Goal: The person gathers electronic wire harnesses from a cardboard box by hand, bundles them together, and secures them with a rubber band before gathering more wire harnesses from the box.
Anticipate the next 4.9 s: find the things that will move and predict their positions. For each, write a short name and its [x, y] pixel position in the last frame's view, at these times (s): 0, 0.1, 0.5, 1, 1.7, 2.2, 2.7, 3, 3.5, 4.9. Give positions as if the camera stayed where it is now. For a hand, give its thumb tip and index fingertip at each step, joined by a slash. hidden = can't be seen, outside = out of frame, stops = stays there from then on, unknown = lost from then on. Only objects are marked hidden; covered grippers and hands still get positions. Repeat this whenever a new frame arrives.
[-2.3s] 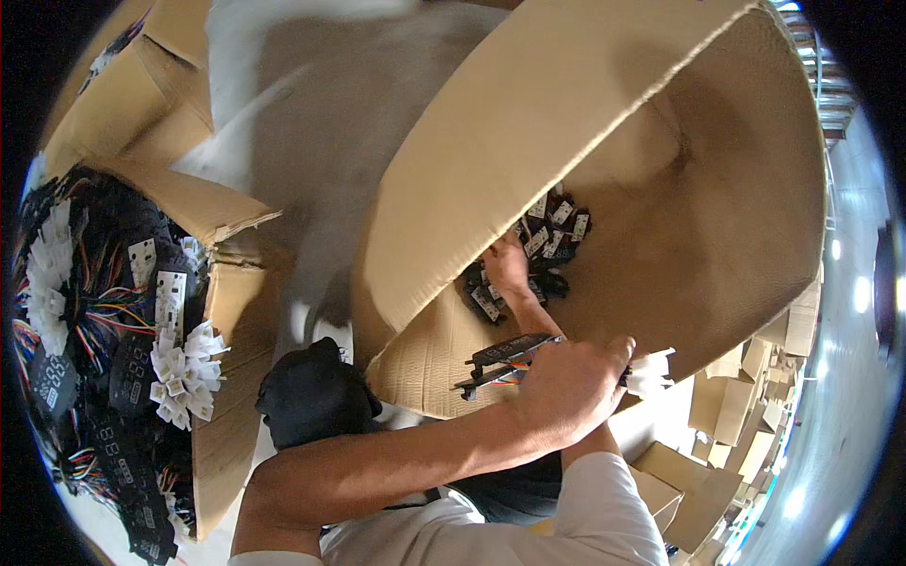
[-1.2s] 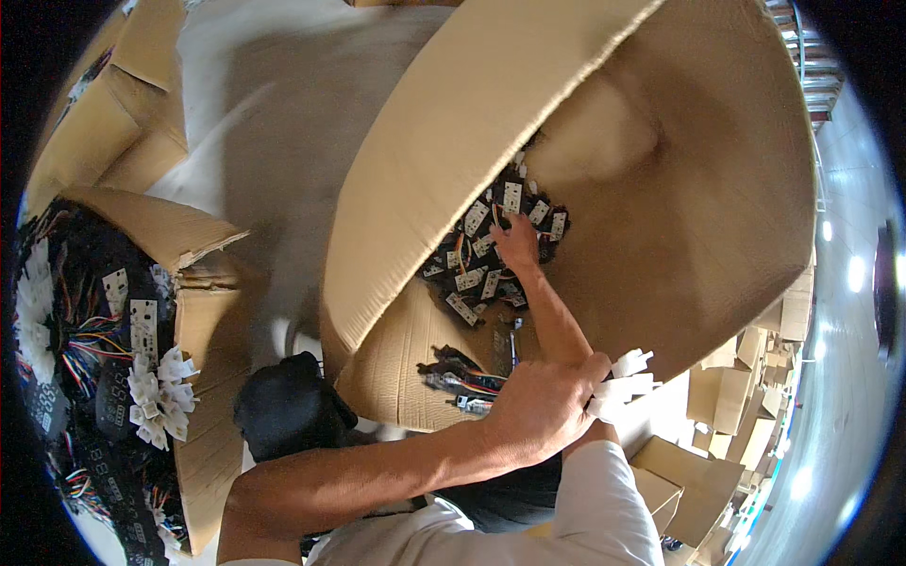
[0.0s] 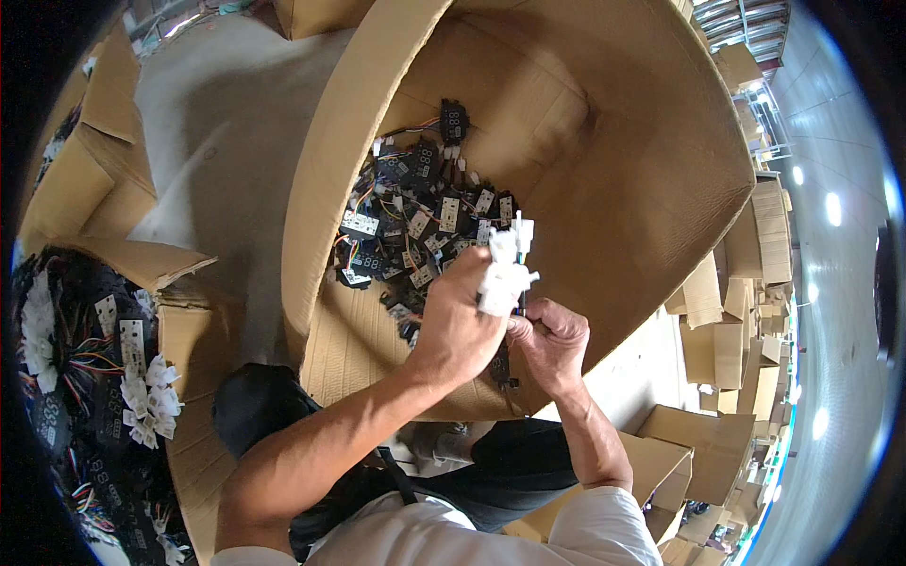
bundle of wire harnesses with white connectors: [488, 280] [494, 275] [496, 360] [466, 340] [458, 347] [479, 285] [517, 362] [476, 346] [462, 342] [451, 330]
left hand: [513, 283]/[519, 272] [519, 287]/[525, 278] [557, 377]/[564, 340] [537, 370]/[537, 340] [527, 367]/[529, 325] [529, 298]/[513, 270] [573, 391]/[577, 372] [548, 385]/[546, 360] [541, 376]/[538, 353] [512, 340]/[516, 313]
right hand: [500, 323]/[514, 324] [493, 329]/[507, 325] [519, 253]/[509, 259] [411, 241]/[416, 238] [409, 224]/[414, 223] [491, 326]/[494, 298] [485, 274]/[475, 269] [360, 264]/[364, 257] [415, 217]/[418, 207] [498, 308]/[501, 294]

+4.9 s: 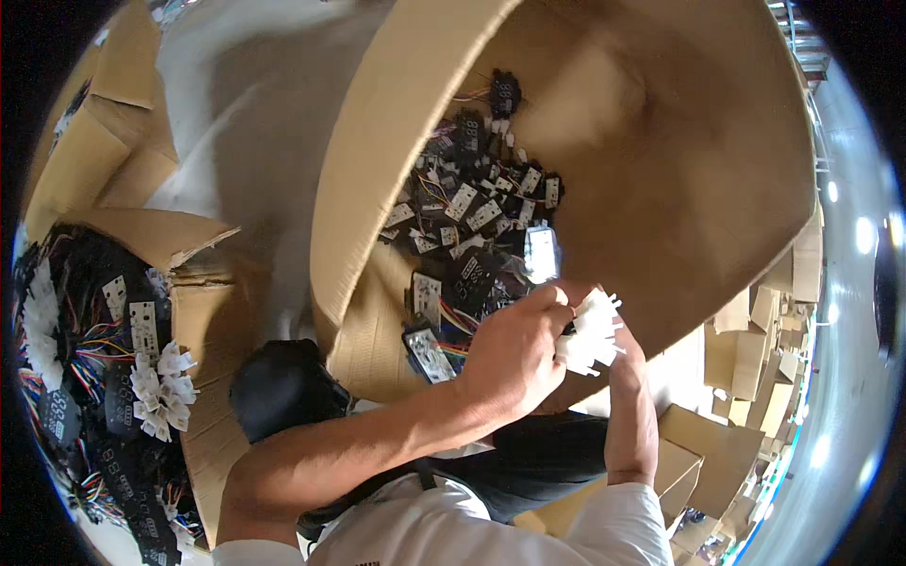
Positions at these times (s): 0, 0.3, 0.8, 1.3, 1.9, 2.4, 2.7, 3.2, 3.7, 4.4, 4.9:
bundle of wire harnesses with white connectors: [503, 325] [512, 280] [558, 336] [507, 402] [494, 384] [545, 293] [517, 259] [564, 316] [528, 317] [469, 315] [541, 303]
left hand: [565, 344]/[573, 317] [552, 287]/[551, 273] [573, 366]/[574, 359] [553, 457]/[546, 454] [541, 434]/[532, 432] [561, 301]/[565, 288] [558, 265]/[561, 247] [590, 335]/[603, 315] [576, 331]/[582, 304] [542, 342]/[540, 307] [569, 319]/[572, 304]
right hand: [550, 303]/[553, 288] [586, 289]/[583, 286] [623, 280]/[576, 302] [467, 274]/[476, 265] [501, 240]/[500, 248] [573, 253]/[569, 257] [536, 332]/[541, 313] [578, 335]/[584, 312] [550, 243]/[547, 237] [384, 195]/[393, 193] [614, 254]/[596, 236]

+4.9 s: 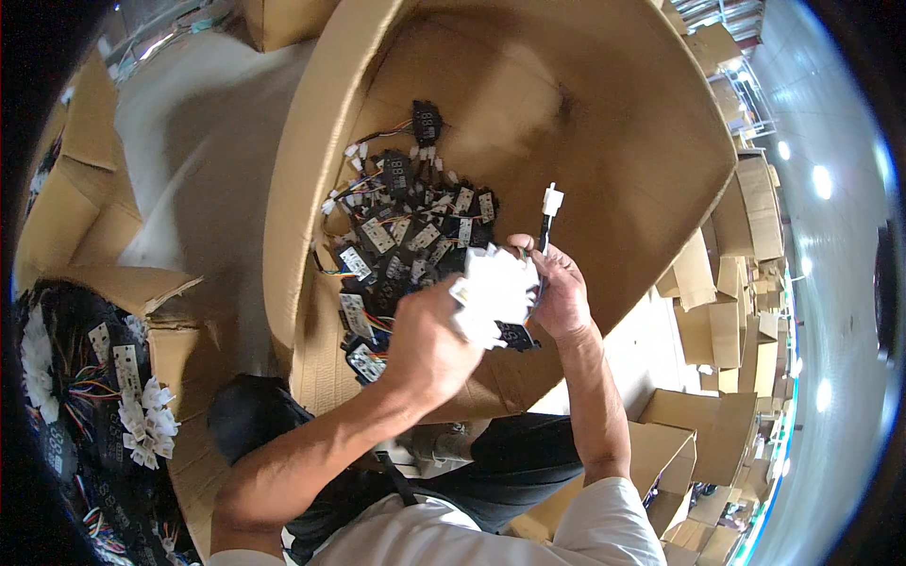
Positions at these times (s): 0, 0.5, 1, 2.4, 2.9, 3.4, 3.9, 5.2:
bundle of wire harnesses with white connectors: [460, 303] [454, 287] [438, 289] [416, 352] [439, 363] [408, 356] [454, 309] [448, 284]
wire harness with black display board: [535, 276] [532, 287] [485, 334] hidden hidden hidden hidden hidden
left hand: [490, 312]/[490, 298] [499, 293]/[492, 261] [496, 291]/[487, 266] [474, 388]/[468, 379] [517, 403]/[517, 387] [489, 388]/[491, 357] [503, 321]/[507, 307] [507, 310]/[499, 271]
right hand: [532, 248]/[513, 235] [516, 282]/[518, 285] [474, 322]/[484, 314] [356, 213]/[357, 205] [392, 218]/[401, 219] [400, 222]/[400, 219] [530, 256]/[518, 264] [475, 320]/[485, 321]

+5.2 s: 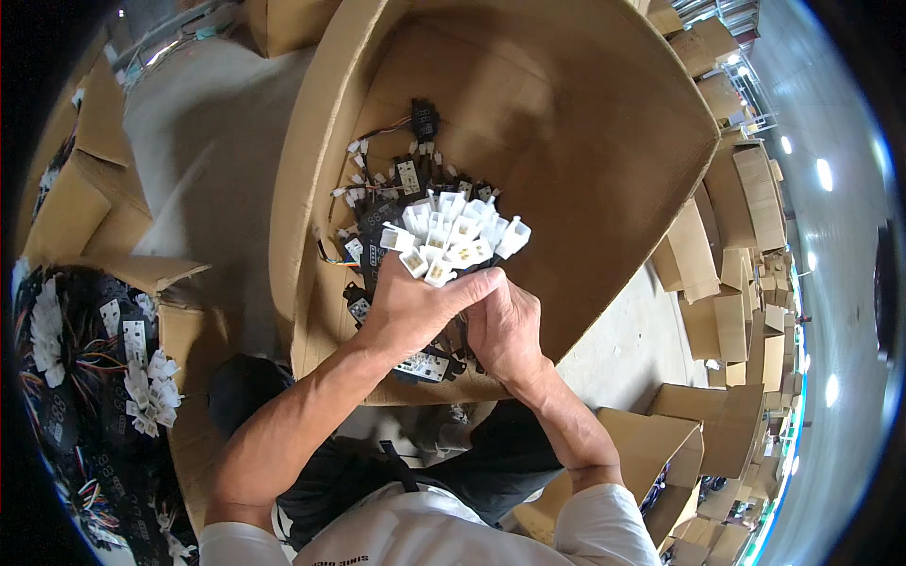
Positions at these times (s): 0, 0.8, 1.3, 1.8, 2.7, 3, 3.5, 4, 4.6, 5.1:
bundle of wire harnesses with white connectors: [442, 255] [429, 379] [390, 335] [401, 317] [449, 252] [435, 255] [488, 370] [444, 316] [451, 308] [462, 306]
left hand: [496, 275]/[487, 239] [485, 437]/[504, 425] [482, 392]/[492, 363] [472, 346]/[466, 339] [500, 280]/[487, 241] [479, 266]/[476, 249] [518, 410]/[536, 382] [513, 363]/[515, 331] [509, 350]/[510, 324] [519, 329]/[529, 304]
right hand: [470, 293]/[478, 292] [358, 273]/[359, 257] [357, 221]/[358, 220] [369, 215]/[373, 212] [476, 277]/[481, 288] [462, 306]/[467, 289] [486, 250]/[485, 251] [433, 224]/[437, 208] [423, 189]/[431, 176] [526, 175]/[524, 189]

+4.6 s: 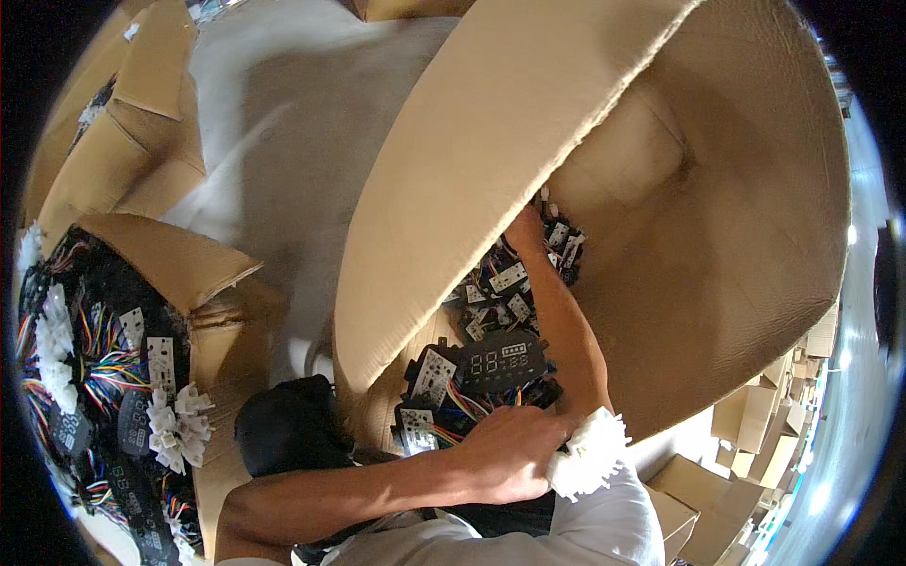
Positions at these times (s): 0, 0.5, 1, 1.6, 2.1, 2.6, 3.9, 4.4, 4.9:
bundle of wire harnesses with white connectors: [507, 403] [520, 409] [536, 373] [540, 374] [546, 399] [517, 439] [427, 376] [421, 370] [439, 375]
wire harness with black display board: hidden [581, 270] [587, 409] [586, 428] [578, 467] [563, 424] [546, 515] [523, 468] [515, 474]
left hand: [556, 462]/[562, 432] [571, 445]/[587, 420] [567, 395]/[582, 365] [571, 403]/[582, 370] [572, 426]/[592, 387] [535, 431]/[541, 394] [465, 324]/[457, 309] [462, 343]/[456, 307] [484, 347]/[473, 324]
right hand: [480, 214]/[490, 200] [607, 253]/[599, 262] [626, 373]/[611, 374] [682, 368]/[641, 352] [666, 373]/[634, 359] [591, 394]/[565, 374] [587, 547]/[537, 447] [534, 473]/[552, 417] [532, 463]/[543, 421]

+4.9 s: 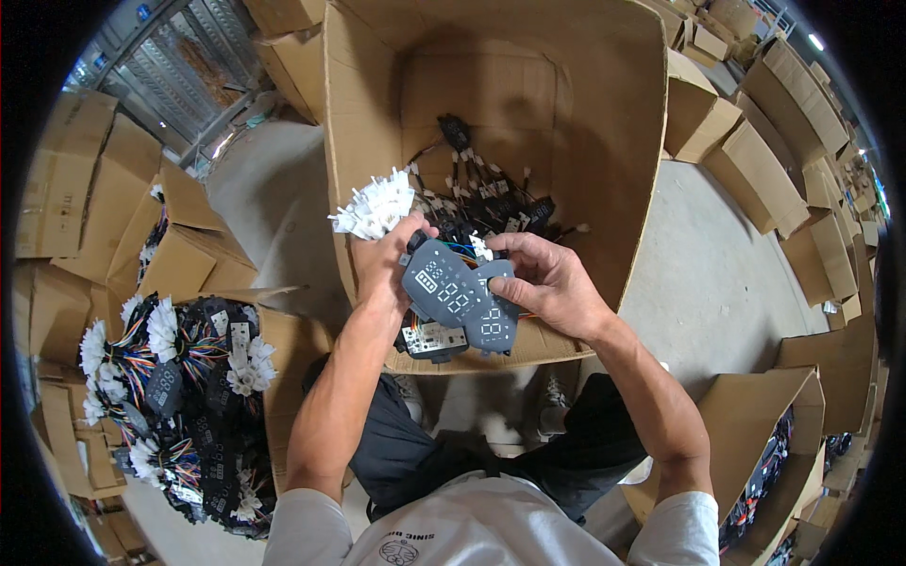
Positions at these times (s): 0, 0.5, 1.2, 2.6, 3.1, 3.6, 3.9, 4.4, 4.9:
bundle of wire harnesses with white connectors: [403, 248] [388, 230] [390, 232] [431, 240] [441, 255] [450, 267] [449, 257] [445, 273] [403, 272]
wire harness with black display board: [493, 308] [530, 288] [550, 259] [547, 308] [545, 283] [542, 278] [539, 271] [545, 297] [538, 315]
left hand: [417, 215]/[410, 208] [409, 202]/[393, 179] [400, 206]/[388, 185] [451, 234]/[432, 195] [471, 262]/[458, 210] [467, 278]/[465, 229] [477, 260]/[467, 219] [447, 289]/[450, 223] [421, 293]/[424, 233]
right hand: [495, 287]/[489, 249] [537, 288]/[525, 246] [537, 290]/[536, 275] [547, 247]/[540, 247] [552, 227]/[544, 235] [543, 232]/[534, 245] [534, 285]/[538, 248] [568, 302]/[541, 285] [577, 334]/[551, 316]

